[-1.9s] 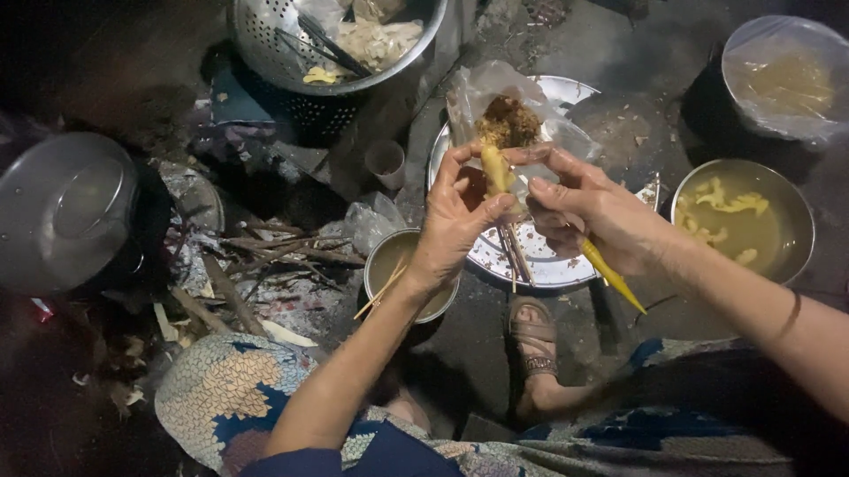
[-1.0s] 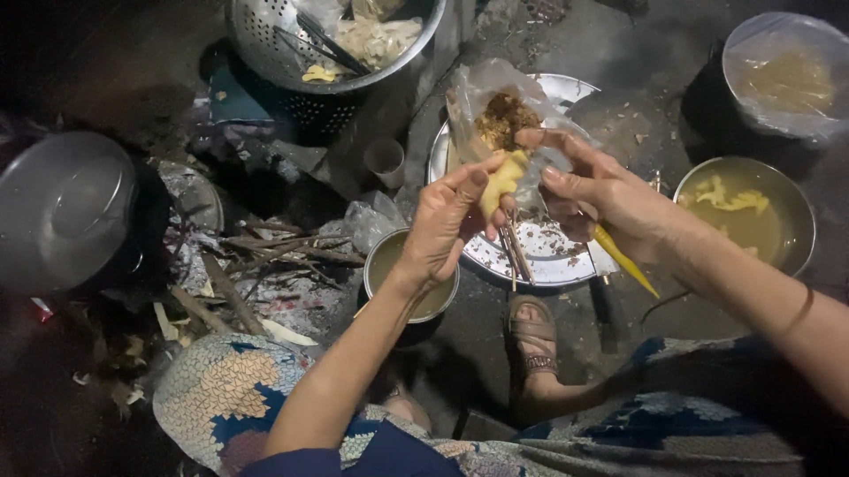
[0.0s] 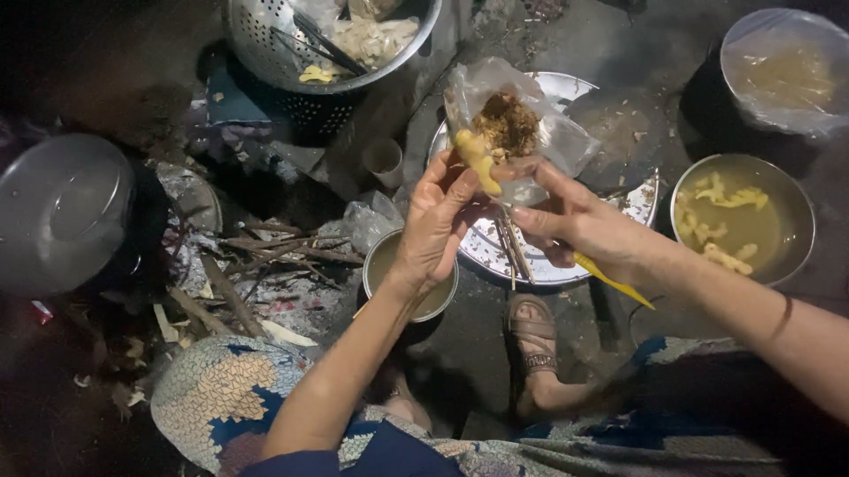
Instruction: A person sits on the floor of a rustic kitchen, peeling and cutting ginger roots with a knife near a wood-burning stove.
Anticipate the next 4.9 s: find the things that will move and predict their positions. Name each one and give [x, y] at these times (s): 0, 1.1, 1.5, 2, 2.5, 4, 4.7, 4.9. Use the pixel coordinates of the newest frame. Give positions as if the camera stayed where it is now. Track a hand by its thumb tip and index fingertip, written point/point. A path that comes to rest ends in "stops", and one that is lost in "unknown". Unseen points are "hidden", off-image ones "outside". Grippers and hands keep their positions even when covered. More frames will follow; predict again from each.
yellow-handled knife: [578, 257] [588, 241] [586, 252] [587, 256] [591, 237] [693, 269] [700, 318] [706, 329]
slender peeled ginger piece: [476, 160] [460, 161] [463, 161] [473, 165] [475, 164] [731, 215] hidden hidden
left hand: [475, 171]/[476, 148] [454, 160]/[459, 142] [464, 166]/[451, 149] [478, 174]/[467, 152] [470, 172]/[470, 127] [517, 222]/[513, 212] [495, 241]/[495, 234] [490, 245]/[490, 238]
right hand: [512, 206]/[497, 176] [519, 188]/[505, 157] [513, 203]/[504, 156] [512, 199]/[501, 168] [525, 178]/[509, 150] [726, 218]/[741, 214] [718, 271]/[717, 272] [720, 274]/[722, 283]

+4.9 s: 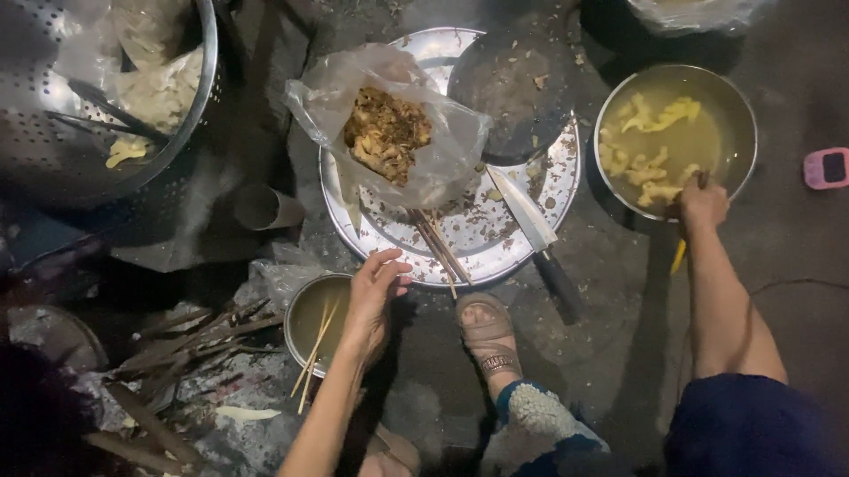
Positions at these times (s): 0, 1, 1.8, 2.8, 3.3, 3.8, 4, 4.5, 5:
yellow-handled knife: [685, 238] hidden [677, 212] [668, 223] [685, 171] [563, 242] [482, 232] [458, 266] [398, 438]
knobby branched ginger piece: hidden hidden hidden hidden hidden [504, 183] [436, 238] [310, 277] [243, 319]
left hand: [398, 267]/[400, 252] [399, 268]/[403, 258] [406, 274]/[409, 262] [405, 277]/[409, 265] [412, 276]/[416, 263] [419, 255]/[419, 231] [426, 249]/[415, 211] [286, 305]/[278, 255] [222, 359]/[226, 300]
right hand: [692, 175]/[697, 182] [612, 185]/[614, 173] [637, 180]/[648, 144] [653, 171]/[662, 170] [670, 173]/[686, 169] [516, 202]/[525, 183] [444, 268]/[449, 231] [438, 242]/[433, 210] [290, 391]/[247, 273]

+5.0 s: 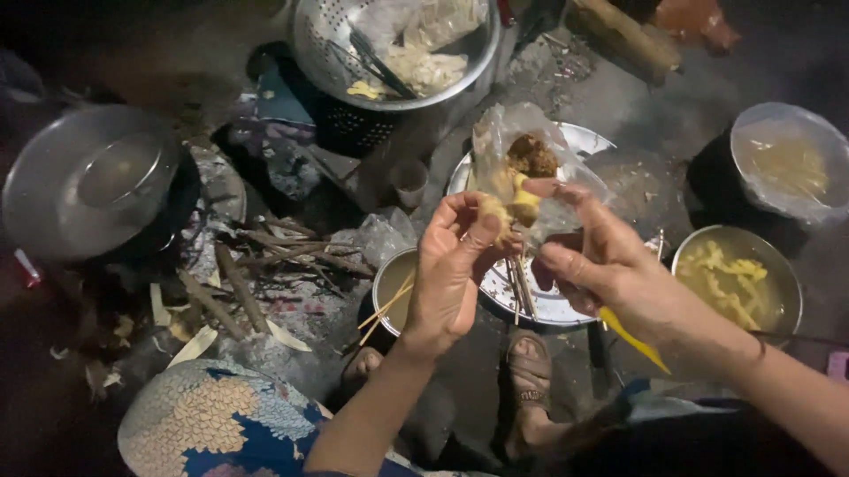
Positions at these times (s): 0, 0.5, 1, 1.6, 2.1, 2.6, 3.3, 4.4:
yellow-handled knife: [601, 310] [614, 272] [604, 313] [612, 288] [619, 277] [615, 287] [621, 289] [607, 277]
knobby branched ginger piece: [507, 209] [513, 207] [523, 206] [518, 212] [524, 216] [521, 216] [519, 216] [506, 214]
left hand: [493, 223]/[484, 199] [484, 224]/[483, 198] [505, 238]/[489, 204] [506, 242]/[491, 212] [507, 244]/[498, 212] [509, 242]/[495, 211] [504, 236]/[496, 204] [488, 231]/[491, 207]
right hand: [544, 254]/[529, 183] [583, 217]/[557, 184] [552, 258]/[528, 235] [575, 226]/[556, 206] [584, 210]/[564, 194] [572, 231]/[544, 186] [567, 238]/[540, 199] [569, 234]/[535, 208]

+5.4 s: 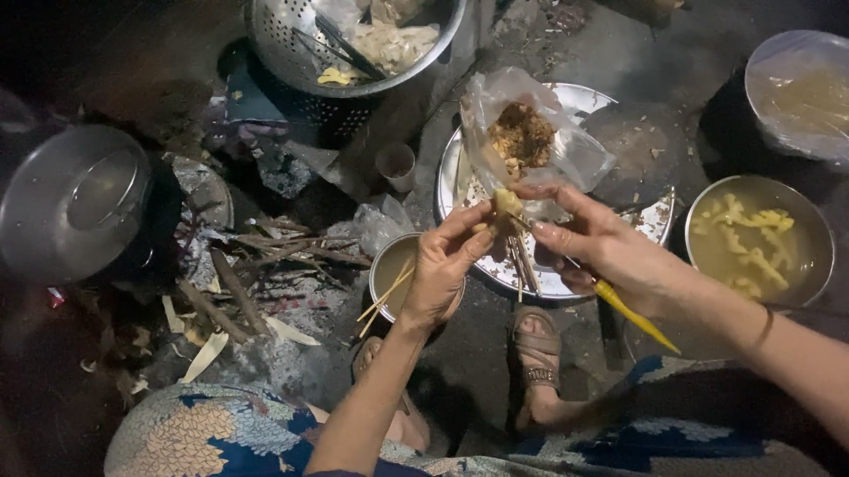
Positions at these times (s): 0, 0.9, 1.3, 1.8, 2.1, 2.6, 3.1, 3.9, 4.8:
knobby branched ginger piece: [504, 207] [497, 213] [486, 226] [486, 229] [470, 227] [478, 246] [487, 263] [479, 252] [473, 238]
left hand: [489, 240]/[491, 206] [474, 236]/[488, 207] [451, 252]/[483, 224] [464, 247]/[480, 221] [445, 212]/[488, 213] [451, 212]/[505, 236] [478, 226]/[508, 257] [456, 211]/[495, 254] [456, 215]/[494, 214]
right hand: [538, 229]/[510, 188] [537, 237]/[508, 203] [540, 237]/[515, 228] [540, 229]/[514, 220] [543, 217]/[533, 200] [531, 224]/[515, 190] [535, 229]/[508, 222] [523, 245]/[498, 225] [516, 253]/[490, 197]

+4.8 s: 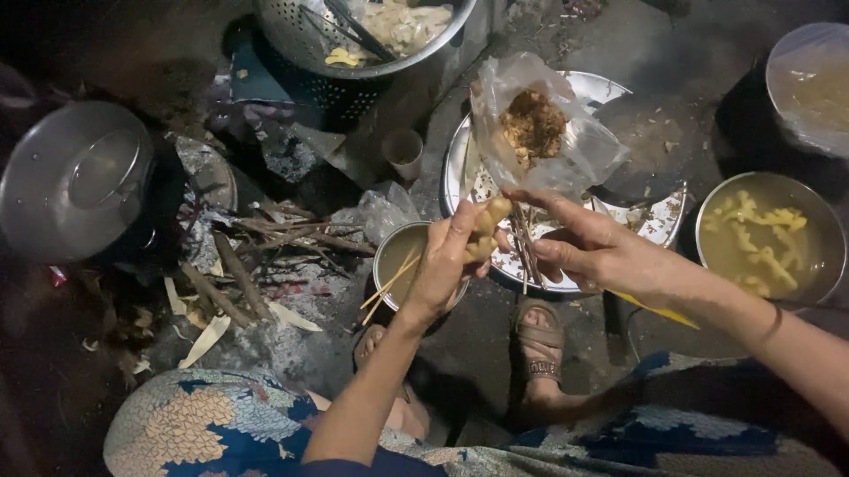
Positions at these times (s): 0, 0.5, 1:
left hand: [468, 204]/[507, 205] [481, 216]/[508, 239] [476, 211]/[509, 236]
right hand: [530, 245]/[504, 187] [537, 249]/[505, 222] [541, 248]/[512, 230]

